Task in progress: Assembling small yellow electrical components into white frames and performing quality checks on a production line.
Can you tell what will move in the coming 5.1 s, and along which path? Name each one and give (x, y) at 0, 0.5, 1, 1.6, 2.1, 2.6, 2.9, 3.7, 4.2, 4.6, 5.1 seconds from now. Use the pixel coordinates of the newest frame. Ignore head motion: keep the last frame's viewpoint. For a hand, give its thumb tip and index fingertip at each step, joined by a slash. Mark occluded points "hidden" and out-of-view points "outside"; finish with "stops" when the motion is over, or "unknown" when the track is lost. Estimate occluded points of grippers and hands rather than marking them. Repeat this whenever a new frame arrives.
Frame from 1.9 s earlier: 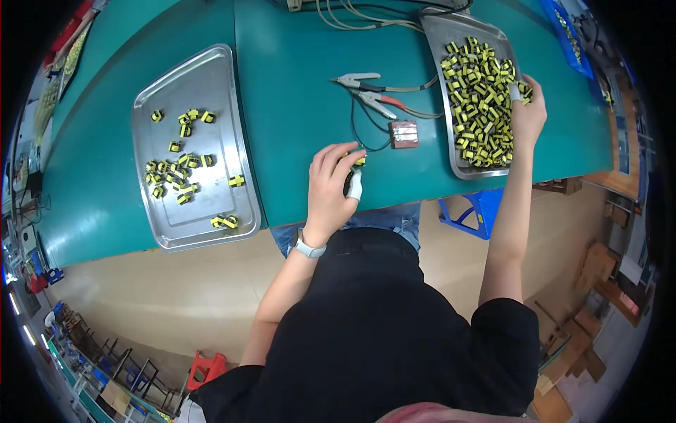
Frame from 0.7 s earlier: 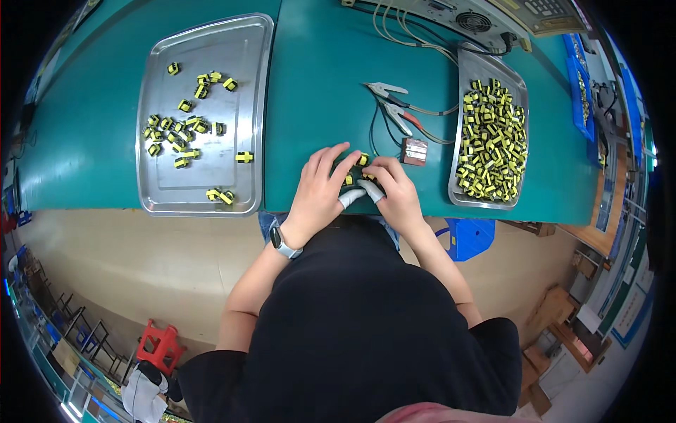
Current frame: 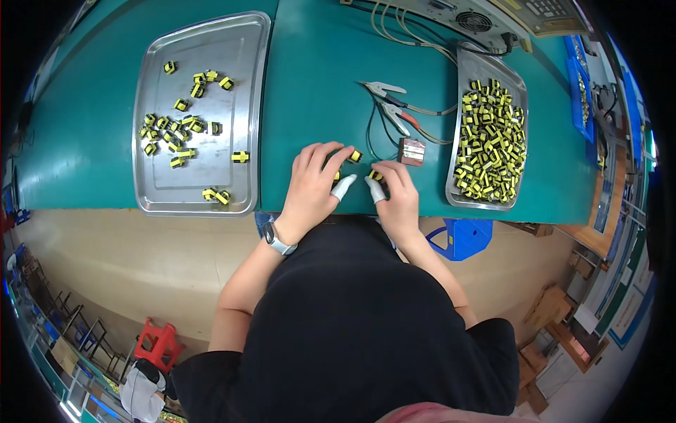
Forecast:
yellow and black component: (376, 176) (427, 152) (407, 166) (438, 158) (409, 173) (434, 160) (444, 161) (365, 200) (444, 169) hidden hidden
yellow and black component: (355, 157) (372, 162) (376, 169) (427, 152) (405, 162) (431, 155) (442, 156) hidden hidden hidden hidden
yellow and black component: hidden hidden hidden (341, 159) (359, 165) hidden hidden hidden hidden hidden hidden
yellow and black component: hidden hidden hidden (339, 172) (338, 172) (336, 172) (335, 172) (351, 184) (424, 154) hidden hidden
left hand: (344, 177)/(351, 149) (360, 174)/(376, 157) (367, 174)/(379, 157) (343, 175)/(347, 149) (351, 175)/(364, 153) (331, 180)/(351, 160) (330, 181)/(343, 160) (342, 192)/(360, 167) (235, 193)/(232, 175) (224, 189)/(184, 165) (180, 128)/(149, 110)
right hand: (371, 181)/(378, 166) (432, 171)/(424, 145) (406, 169)/(398, 156) (419, 157)/(422, 145) (413, 155)/(397, 154) (413, 152)/(411, 145) (428, 146)/(427, 142) (360, 179)/(352, 170) (418, 163)/(423, 150) (440, 167)/(442, 155) (528, 156)/(530, 145)

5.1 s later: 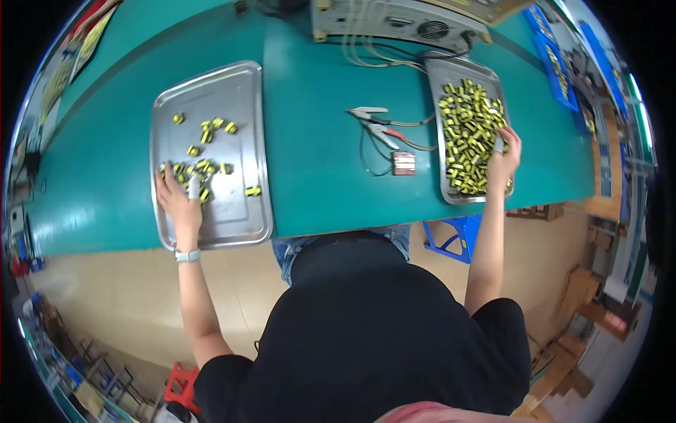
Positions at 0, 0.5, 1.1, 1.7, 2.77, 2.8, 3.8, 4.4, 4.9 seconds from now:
large handful of yellow and black components: hidden hidden hidden (203, 132) (215, 144) (216, 144) (294, 140) (304, 144) (332, 164)
handful of yellow and black components: hidden hidden (184, 112) (179, 167) (184, 165) (184, 165) (190, 170) (254, 146) (314, 147)
left hand: (194, 179)/(165, 166) (193, 151)/(176, 132) (193, 115)/(184, 95) (194, 176)/(178, 151) (194, 171)/(186, 151) (194, 170)/(186, 150) (197, 171)/(192, 157) (268, 143)/(259, 128) (320, 143)/(315, 129)
right hand: (498, 139)/(497, 129) (490, 122)/(487, 102) (280, 203)/(256, 172) (221, 155)/(190, 129) (221, 157)/(204, 143) (222, 158)/(206, 144) (286, 163)/(288, 139) (298, 164)/(290, 137) (332, 187)/(330, 156)

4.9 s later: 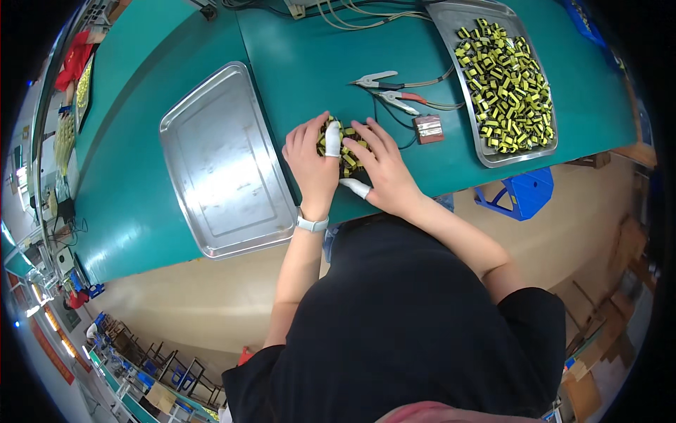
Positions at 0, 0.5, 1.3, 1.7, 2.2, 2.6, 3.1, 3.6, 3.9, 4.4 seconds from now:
large handful of yellow and black components: (352, 151) (369, 141) (369, 141) (369, 141) hidden hidden hidden hidden hidden hidden
handful of yellow and black components: (325, 140) (353, 122) (339, 127) stops
yellow and black component: hidden (403, 152) (455, 134) (454, 125) (450, 127) hidden hidden hidden hidden hidden
yellow and black component: hidden hidden (321, 170) (329, 168) (374, 156) (409, 161) hidden hidden hidden hidden
left hand: (334, 132)/(325, 116) (345, 134)/(333, 114) (326, 175)/(297, 150) (335, 176)/(321, 158) (373, 168)/(367, 142) (395, 171)/(414, 143) (372, 167)/(392, 145) (398, 161)/(396, 135) (405, 162)/(405, 137) (405, 167)/(407, 143)
right hand: (357, 176)/(346, 145) (403, 160)/(404, 137) (455, 143)/(459, 121) (460, 136)/(455, 117) (453, 138)/(442, 118) (415, 154)/(405, 148) (453, 120)/(454, 121) stops

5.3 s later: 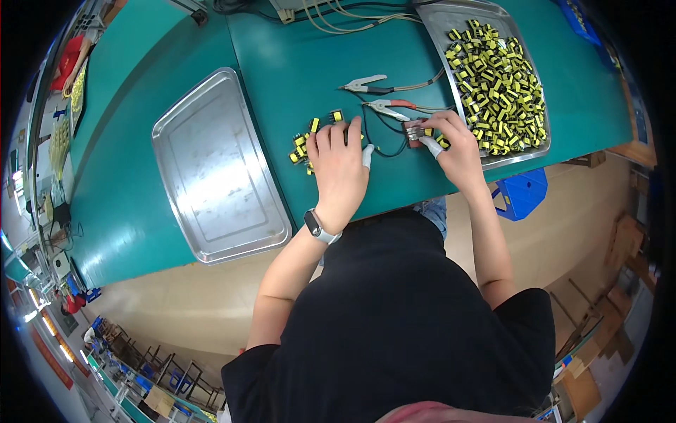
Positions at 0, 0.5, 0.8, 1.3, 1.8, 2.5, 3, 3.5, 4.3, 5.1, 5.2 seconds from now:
yellow and black component: (368, 136) (375, 138) (396, 147) hidden hidden hidden hidden hidden hidden hidden hidden
yellow and black component: (337, 115) (337, 115) (337, 115) (355, 124) (378, 135) (399, 154) (424, 129) (430, 130) hidden hidden hidden
yellow and black component: hidden hidden hidden hidden hidden hidden hidden hidden hidden (407, 173) (420, 157)
left hand: (362, 150)/(359, 121) (367, 150)/(373, 128) (395, 159)/(395, 135) (346, 122)/(338, 104) (392, 148)/(377, 123) (379, 169)/(401, 134) (357, 174)/(359, 136) (337, 181)/(353, 144) (337, 173)/(368, 153) (364, 186)/(381, 157) (372, 187)/(385, 163)
right hand: (426, 142)/(425, 127) (419, 134)/(407, 129) (411, 140)/(397, 133) (428, 129)/(431, 122) (437, 126)/(412, 121) (394, 162)/(393, 150) (432, 140)/(433, 123) (438, 142)/(432, 122) (523, 75)/(534, 66) (412, 181)/(404, 166) (423, 164)/(419, 148)

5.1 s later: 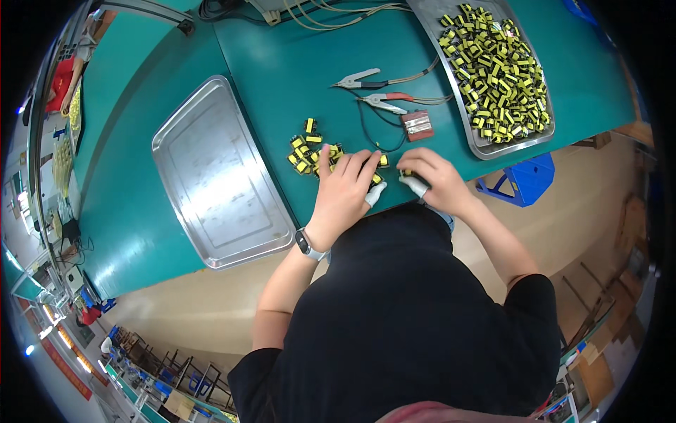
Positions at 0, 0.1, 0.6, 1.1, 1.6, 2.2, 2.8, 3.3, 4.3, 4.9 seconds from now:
yellow and black component: (407, 172) (419, 155) (421, 153) (423, 152) (411, 168) hidden hidden hidden hidden hidden
yellow and black component: (382, 161) (388, 168) (392, 173) (396, 172) (385, 174) hidden hidden hidden hidden hidden
yellow and black component: hidden hidden hidden hidden hidden (382, 166) (389, 172) (400, 156) hidden hidden
yellow and black component: hidden hidden hidden hidden hidden hidden (370, 176) (370, 176) (377, 177) (418, 129)
left hand: (364, 187)/(378, 157) (372, 187)/(383, 163) (374, 184)/(379, 163) (387, 180)/(391, 168) (378, 180)/(381, 160) (382, 177)/(383, 157) (385, 183)/(385, 157) (377, 181)/(380, 155) (380, 188)/(383, 158) (361, 190)/(371, 168)
right hand: (413, 180)/(402, 165) (423, 162)/(417, 145) (445, 138)/(430, 117) (423, 156)/(415, 146) (392, 165)/(389, 160) (434, 120)/(436, 114) (391, 162)/(391, 160) (402, 152)/(397, 147) (408, 147)/(400, 154) (424, 130)/(420, 123)

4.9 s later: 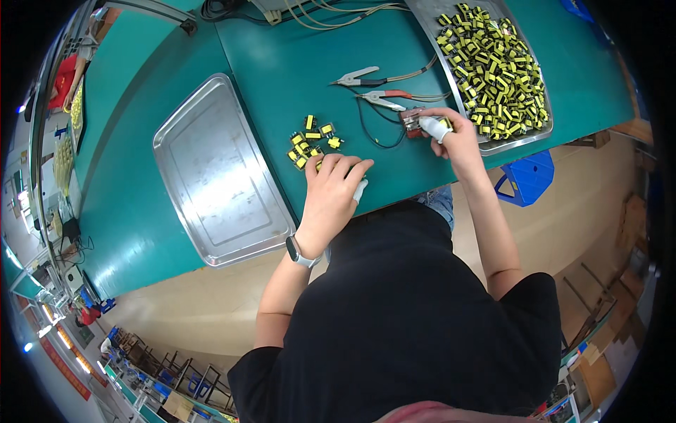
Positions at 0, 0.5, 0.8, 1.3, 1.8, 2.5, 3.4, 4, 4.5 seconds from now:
yellow and black component: (415, 123) (397, 163) (389, 167) (388, 170) (392, 170) (386, 175) (379, 172) (401, 143) hidden
left hand: (360, 183)/(370, 161) (379, 171)/(381, 161) (377, 173)/(377, 163) (379, 177)/(375, 165) (384, 176)/(379, 165) (377, 176)/(374, 168) (370, 173)/(366, 166) (379, 170)/(376, 154) (345, 180)/(357, 161)
right hand: (421, 123)/(417, 117) (402, 155)/(395, 153) (393, 160)/(390, 157) (394, 164)/(389, 161) (402, 160)/(394, 161) (396, 164)/(389, 165) (404, 152)/(380, 162) (406, 136)/(402, 136) (422, 111)/(425, 113)

